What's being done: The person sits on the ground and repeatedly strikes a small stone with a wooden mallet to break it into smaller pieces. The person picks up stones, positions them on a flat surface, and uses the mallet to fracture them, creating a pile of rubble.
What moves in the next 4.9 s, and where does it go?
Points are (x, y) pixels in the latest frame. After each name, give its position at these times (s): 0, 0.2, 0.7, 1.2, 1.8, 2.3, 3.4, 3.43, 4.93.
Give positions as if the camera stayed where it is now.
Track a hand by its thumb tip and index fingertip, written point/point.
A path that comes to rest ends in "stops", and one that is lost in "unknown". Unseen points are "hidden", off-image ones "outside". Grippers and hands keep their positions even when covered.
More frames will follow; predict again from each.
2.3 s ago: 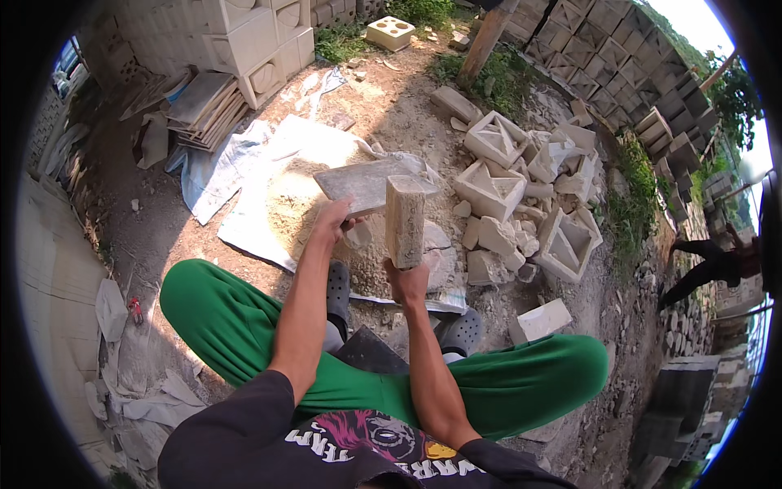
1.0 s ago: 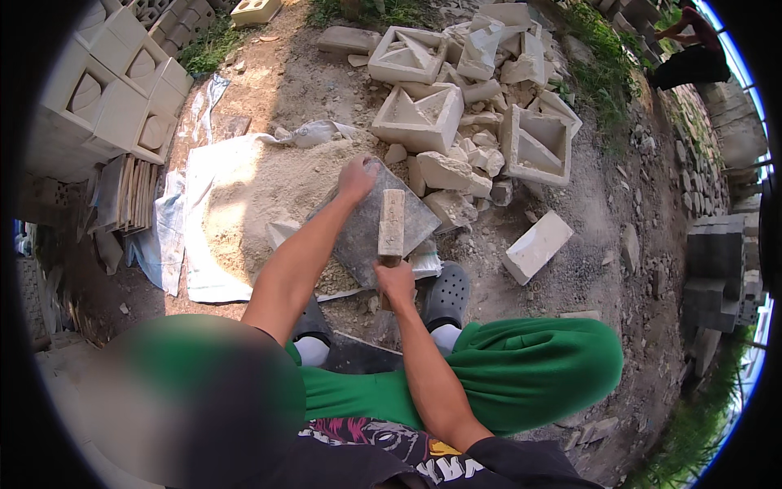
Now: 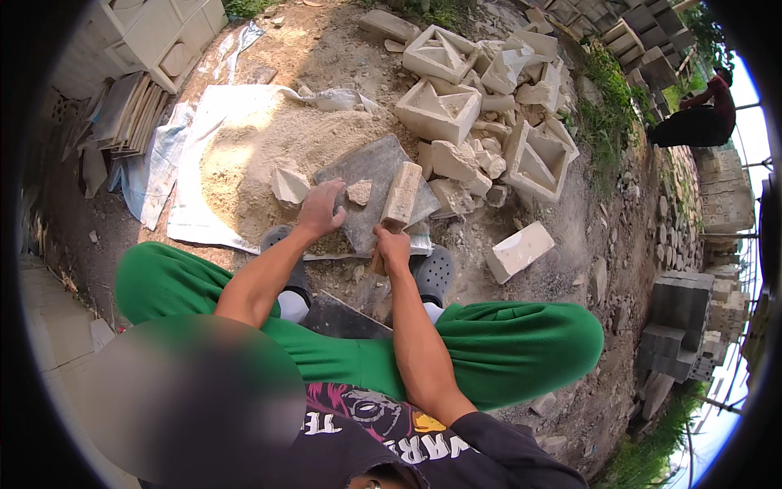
wooden mallet: (401, 198) (399, 194) (404, 145) (393, 180) (382, 180) (382, 186) (369, 185) (369, 181) (417, 184)
left hand: (344, 206)/(344, 186) (360, 205)/(347, 186) (356, 199)/(349, 186) (354, 196)/(346, 191) (351, 191)/(348, 191) (348, 193)/(345, 194) (341, 199)/(335, 201) (340, 198)/(334, 200) (362, 174)/(361, 175)
right hand: (376, 229)/(380, 237) (375, 227)/(378, 235) (377, 196)/(384, 201) (380, 218)/(385, 227) (374, 222)/(381, 228) (373, 228)/(380, 233) (369, 229)/(380, 236) (368, 227)/(378, 233) (387, 216)/(387, 226)

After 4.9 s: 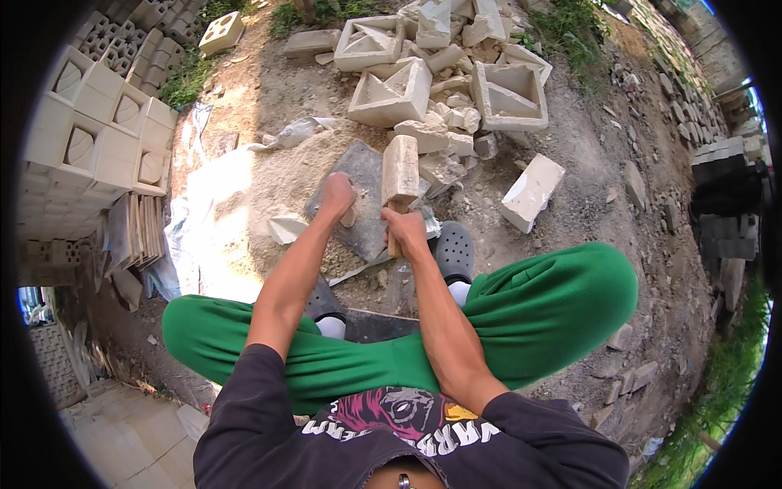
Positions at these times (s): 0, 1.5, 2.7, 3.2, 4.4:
wooden mallet: (400, 172) (390, 182) (388, 184) (383, 185) (366, 179)
angular white stone chunk: (287, 229) (297, 242) (350, 209) (351, 217) (336, 212)
left hand: (350, 185)/(351, 186) (298, 239)/(284, 237) (362, 216)/(337, 208) (359, 209)/(339, 204) (343, 206)/(336, 206)
right hand: (384, 215)/(389, 223) (375, 221)/(379, 229) (379, 225)/(384, 231) (380, 230)/(387, 230) (370, 227)/(379, 228)

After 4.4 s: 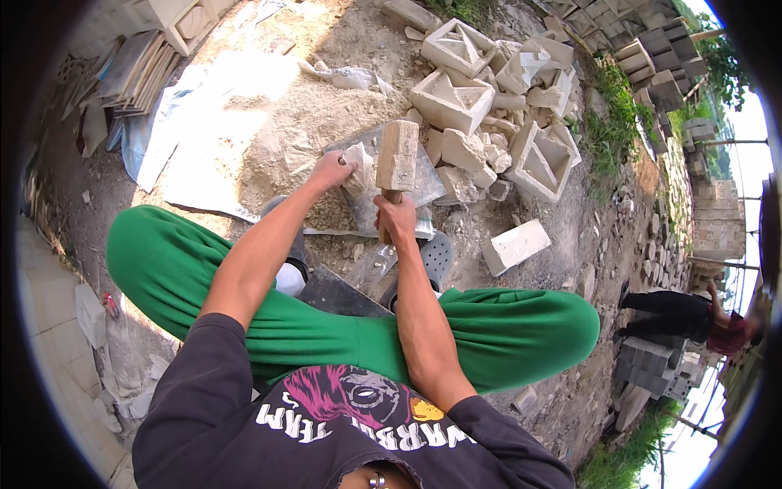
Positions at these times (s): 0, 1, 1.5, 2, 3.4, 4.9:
wooden mallet: (397, 156) (417, 138) (419, 133) (415, 133) (382, 160) (387, 154)
right hand: (377, 199)/(381, 205) (384, 181)/(385, 189) (386, 173)/(386, 183) (383, 175)/(384, 184) (369, 199)/(374, 208) (367, 193)/(371, 201)

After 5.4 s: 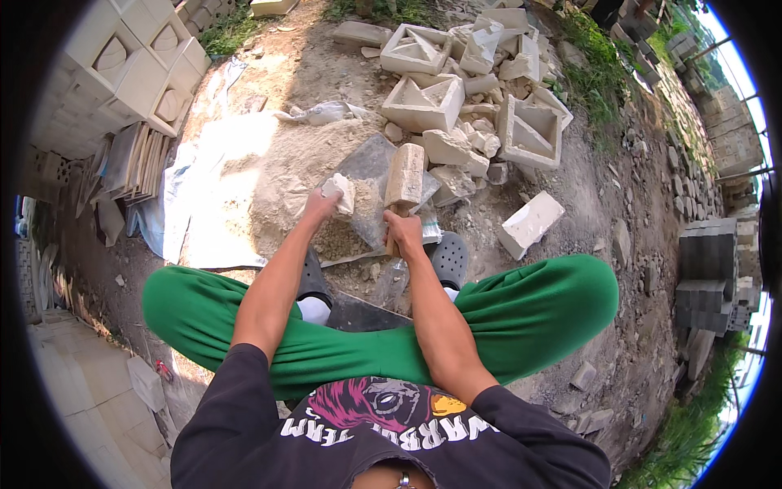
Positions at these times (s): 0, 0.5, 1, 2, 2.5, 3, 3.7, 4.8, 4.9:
wooden mallet: (404, 177) (408, 185) (408, 182) (395, 168) (386, 165) (383, 170) (403, 143) (394, 141) (403, 148)
right hand: (385, 217)/(388, 224) (386, 221)/(388, 231) (387, 221)/(389, 229) (388, 212)/(394, 217) (383, 209)/(389, 217) (382, 213)/(389, 220) (384, 193)/(390, 199) (376, 193)/(384, 200) (375, 197)/(381, 204)

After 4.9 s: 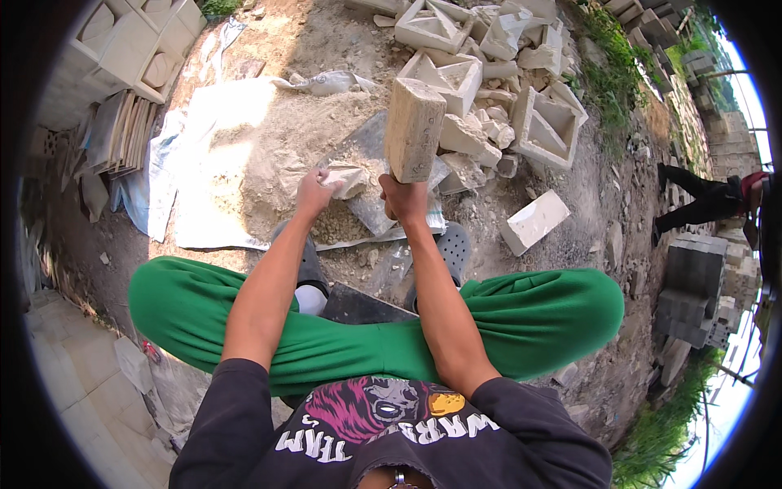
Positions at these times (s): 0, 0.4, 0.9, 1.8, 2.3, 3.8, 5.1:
wooden mallet: (414, 131) (404, 141) (384, 165) (383, 162) (394, 162) (417, 134) (384, 162)
angular white stone chunk: (346, 181) (344, 179) (343, 175) (336, 167) (341, 181) (349, 172) (347, 170)
left hand: (340, 183)/(326, 177) (340, 182)/(326, 175) (338, 177)/(323, 169) (334, 173)/(322, 167) (343, 207)/(339, 186) (346, 183)/(336, 171) (348, 185)/(334, 175)
right hand: (380, 182)/(385, 188) (386, 189)/(389, 195) (373, 211)/(379, 218) (363, 206)/(370, 213) (370, 203)/(375, 210) (384, 189)/(390, 191) (380, 208)/(385, 211)

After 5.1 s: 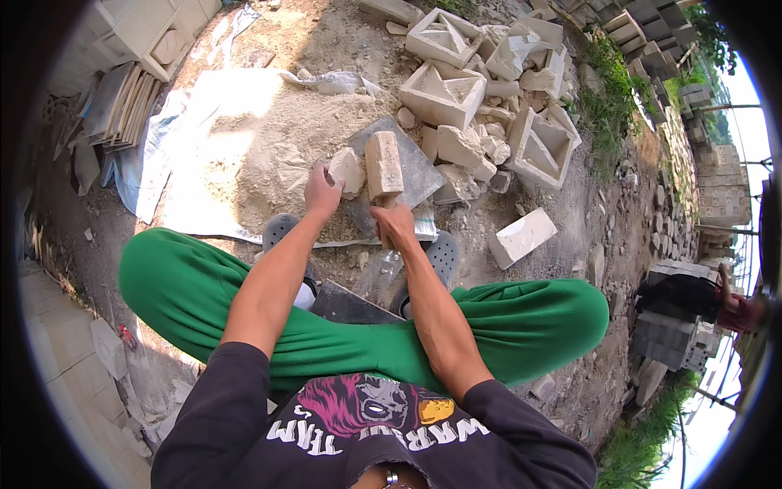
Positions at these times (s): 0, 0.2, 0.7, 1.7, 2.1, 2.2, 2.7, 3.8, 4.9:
wooden mallet: (384, 166) (406, 119) (391, 145) (396, 174) (396, 173) (392, 170) (420, 116) (402, 134) (385, 138)
left hand: (346, 186)/(332, 175) (342, 183)/(328, 169) (343, 182)/(329, 171) (346, 168)/(334, 150) (347, 168)/(335, 141) (343, 170)/(333, 141) (339, 177)/(332, 151) (331, 169)/(313, 153) (322, 174)/(316, 173)
right hand: (375, 212)/(379, 215) (385, 173)/(389, 177) (379, 191)/(384, 196) (373, 214)/(375, 218) (372, 213)/(374, 217) (371, 212)/(374, 215) (386, 167)/(390, 173) (380, 185)/(385, 190) (363, 191)/(368, 199)

